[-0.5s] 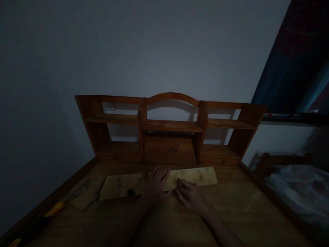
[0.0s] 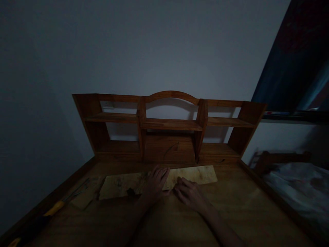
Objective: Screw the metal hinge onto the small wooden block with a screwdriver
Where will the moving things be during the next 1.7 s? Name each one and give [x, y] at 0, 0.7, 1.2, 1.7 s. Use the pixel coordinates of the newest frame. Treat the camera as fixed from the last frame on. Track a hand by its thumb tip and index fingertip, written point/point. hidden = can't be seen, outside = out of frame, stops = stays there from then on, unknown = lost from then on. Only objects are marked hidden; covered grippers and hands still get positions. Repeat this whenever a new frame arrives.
long wooden plank: [158, 181] [160, 182] [166, 186] [166, 186]
right hand: [179, 190]/[175, 187] [180, 190]/[175, 187] [184, 187]/[179, 177] [179, 184]/[176, 172]

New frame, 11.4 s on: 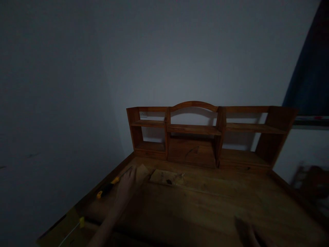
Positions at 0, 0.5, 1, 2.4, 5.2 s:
small wooden block: [140, 174] [166, 186] hidden [205, 206] [203, 204]
left hand: [139, 179]/[136, 166] [172, 200]/[176, 191] unknown

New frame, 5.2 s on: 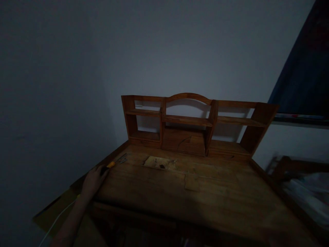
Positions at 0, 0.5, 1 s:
yellow and black screwdriver: hidden [123, 170] [171, 187]

